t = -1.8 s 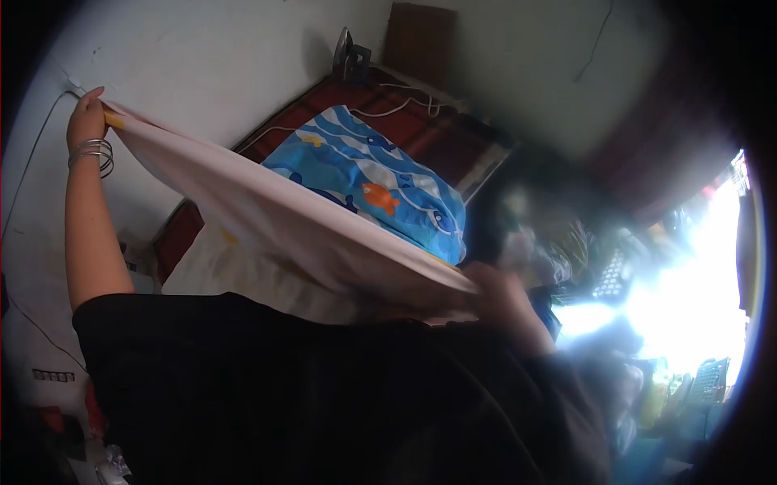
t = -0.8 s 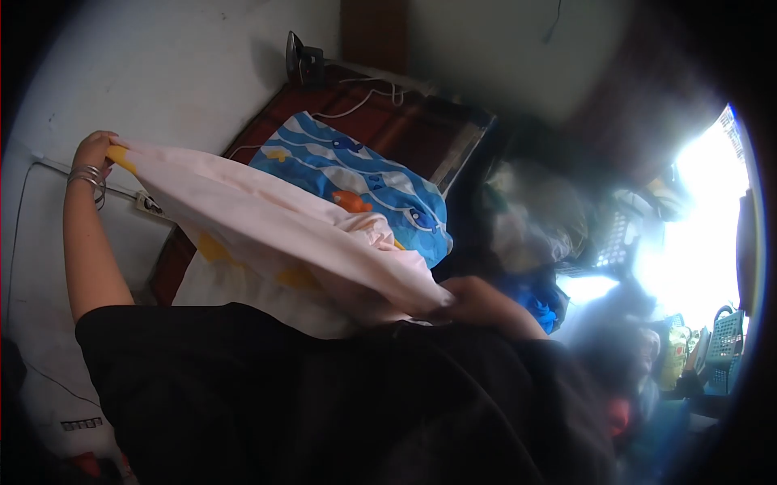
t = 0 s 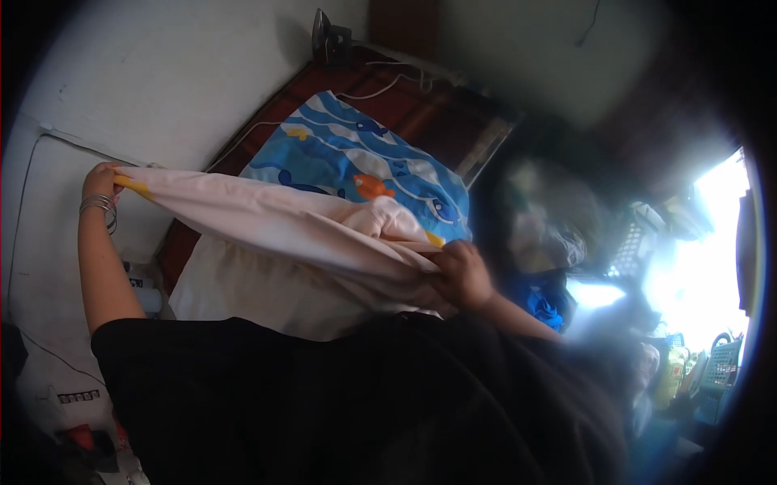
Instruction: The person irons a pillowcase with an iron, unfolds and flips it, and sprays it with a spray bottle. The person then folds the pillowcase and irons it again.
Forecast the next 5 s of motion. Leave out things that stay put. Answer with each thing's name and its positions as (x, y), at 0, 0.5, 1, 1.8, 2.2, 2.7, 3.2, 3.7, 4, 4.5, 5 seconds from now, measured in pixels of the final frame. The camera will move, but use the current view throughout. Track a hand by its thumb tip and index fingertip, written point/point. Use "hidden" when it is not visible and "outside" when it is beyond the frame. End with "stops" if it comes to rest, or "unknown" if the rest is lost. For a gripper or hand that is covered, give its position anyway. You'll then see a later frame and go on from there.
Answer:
pale pink pillowcase with yellow clouds: (297, 236) (306, 249) (300, 236) (298, 232) (301, 229) (316, 230) (336, 209) (356, 182) (371, 191) (368, 177) (367, 156)
blue and white whale pillowcase: (346, 173) (346, 173) (346, 173) (346, 173) (346, 173) (346, 173) (346, 173) (346, 173) (346, 173) (346, 173) (385, 76)
left hand: (110, 172)/(119, 166) (117, 181)/(125, 174) (115, 177)/(122, 169) (121, 151)/(129, 142) (127, 144)/(135, 136) (124, 136)/(131, 129) (158, 87)/(163, 84) (236, 56)/(235, 56) (288, 75)/(282, 76) (316, 100)/(301, 97) (306, 61)/(296, 66)
right hand: (433, 279)/(430, 263) (449, 263)/(445, 260) (482, 213)/(483, 209) (412, 292)/(418, 274) (397, 288)/(390, 274) (453, 210)/(445, 207) (460, 214)/(468, 213) (486, 242)/(486, 227) (481, 245)/(480, 239) (470, 225)/(466, 217) (474, 214)/(474, 208)

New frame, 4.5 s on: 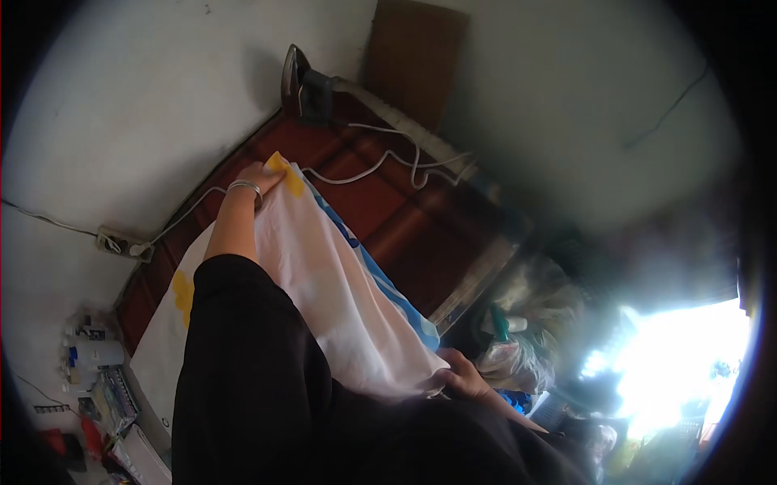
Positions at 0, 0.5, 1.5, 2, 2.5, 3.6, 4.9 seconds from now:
pale pink pillowcase with yellow clouds: (328, 303) (333, 296) (277, 325) (267, 340) (268, 340) (262, 331) (262, 325)
blue and white whale pillowcase: (370, 267) (364, 242) (392, 249) hidden hidden hidden hidden
left hand: (278, 172)/(263, 162) (265, 127)/(254, 129) (162, 406)/(158, 407) (174, 436)/(178, 439) (191, 443)/(180, 438) (142, 365)/(137, 369) (126, 346)/(127, 349)
right hand: (435, 375)/(433, 358) (441, 369)/(443, 359) (433, 324)/(445, 314) (456, 332)/(467, 326) (325, 382)/(317, 362) (272, 176)/(290, 157) (224, 254)/(223, 220)

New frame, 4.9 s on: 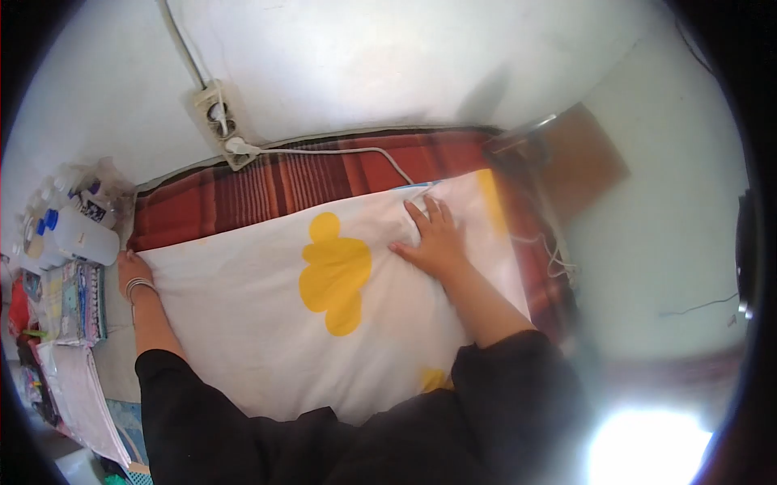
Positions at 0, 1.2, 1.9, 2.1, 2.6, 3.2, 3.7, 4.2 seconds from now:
clothes iron: (522, 145) (415, 359) (475, 331) (492, 290) (509, 246) (443, 253) (440, 222) (481, 228)
left hand: (131, 250)/(128, 254) (168, 318)/(152, 302) (140, 315)/(131, 315) (137, 314)/(133, 316) (134, 311)/(130, 313) (128, 269)/(123, 271) stops
right hand: (399, 240)/(414, 204) (404, 370)/(424, 348) (473, 324)/(494, 308) (489, 274)/(509, 265) (509, 222)/(527, 212) (447, 257)/(467, 239) (443, 207)/(463, 194) (476, 199)/(497, 189)

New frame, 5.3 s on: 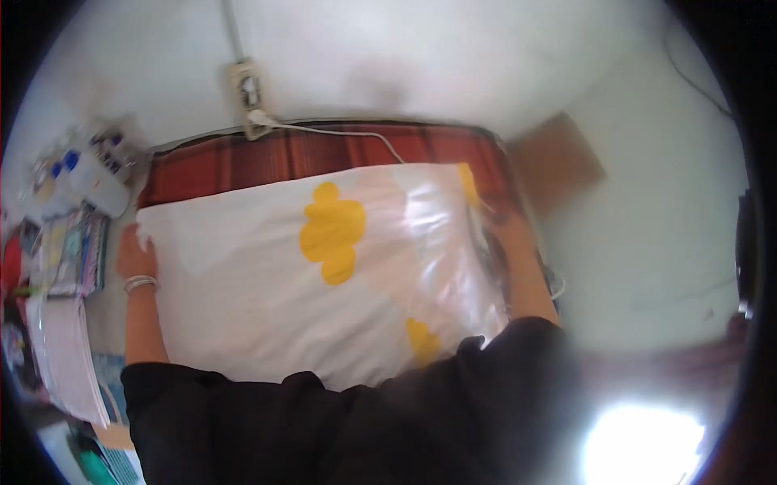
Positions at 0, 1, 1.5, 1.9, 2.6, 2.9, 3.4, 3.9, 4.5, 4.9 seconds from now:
clothes iron: (492, 240) (327, 263) (327, 206) (315, 208) (226, 253) (160, 252) (147, 309) (140, 298) (151, 229) (181, 272)
right hand: (487, 222)/(504, 213) (321, 256)/(332, 234) (315, 191)/(333, 174) (300, 197)/(320, 178) (214, 256)/(218, 227) (146, 254)/(146, 231) (142, 312)/(135, 290) (137, 305)/(131, 281) (132, 235)/(134, 208) (167, 270)/(172, 243)

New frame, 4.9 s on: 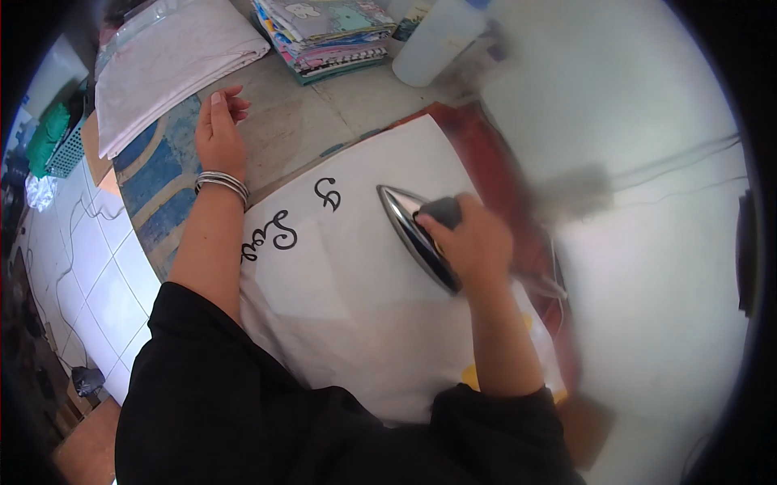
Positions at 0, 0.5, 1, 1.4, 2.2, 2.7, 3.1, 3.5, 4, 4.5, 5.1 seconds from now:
pale pink pillowcase with yellow clouds: (370, 291) (370, 291) (370, 291) (370, 291) (370, 291) (370, 291) (370, 291) (370, 291) (370, 291) (370, 291) (394, 303)
clothes iron: (425, 234) (441, 241) (523, 292) (464, 398) outside (588, 442) (582, 381) (589, 391) stops
left hand: (215, 96)/(238, 91) (247, 94)/(264, 95) (260, 101)/(272, 103) (276, 102)/(281, 106) (367, 436)/(386, 426) (389, 431)/(405, 409) (394, 431)/(408, 406) (394, 430)/(408, 405) (391, 431)/(410, 409) (229, 326)/(207, 293) (192, 306)/(195, 280)
right hand: (428, 218)/(456, 208) (446, 227)/(471, 220) (533, 276)/(548, 279) (466, 391)/(484, 386) outside (592, 453)/(596, 450) (580, 391)/(582, 392) (547, 419)/(547, 419) (556, 424)/(558, 424) outside outside/(418, 479)

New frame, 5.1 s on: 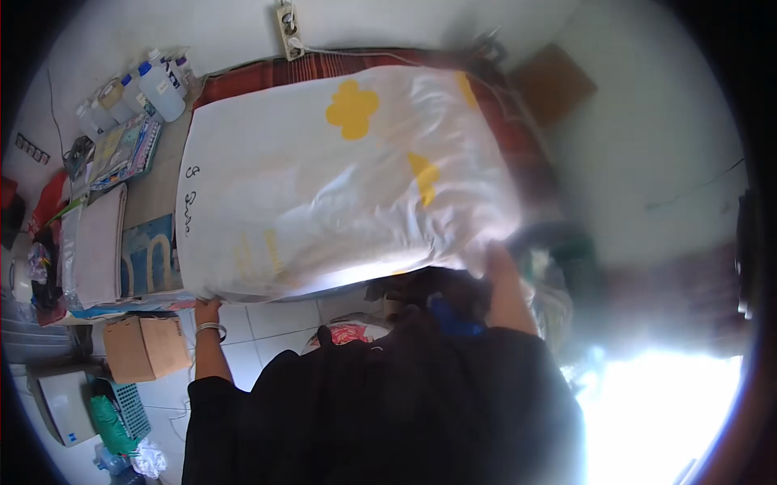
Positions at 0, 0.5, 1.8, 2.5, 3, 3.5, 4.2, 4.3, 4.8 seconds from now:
pale pink pillowcase with yellow clouds: (340, 188) (339, 194) (331, 180) (208, 99) hidden hidden hidden hidden hidden
blue and white whale pillowcase: hidden (434, 289) (402, 282) (332, 97) (327, 111) (316, 112) (315, 104) (317, 109) (331, 111)
left hand: (214, 299)/(207, 291) (218, 324)/(219, 325) (112, 280)/(115, 266) (149, 104)/(146, 106) (198, 108)/(191, 114) (196, 145)/(194, 165) (191, 147)/(192, 155) (189, 166)/(188, 173) (174, 170)/(168, 181)
right hand: (489, 240)/(486, 235) (480, 297)/(491, 271) (570, 200)/(564, 187) (476, 56)/(468, 56) (449, 73)/(458, 66) (493, 122)/(499, 128) (488, 120)/(493, 122) (488, 119)/(494, 122) (504, 115)/(514, 116)

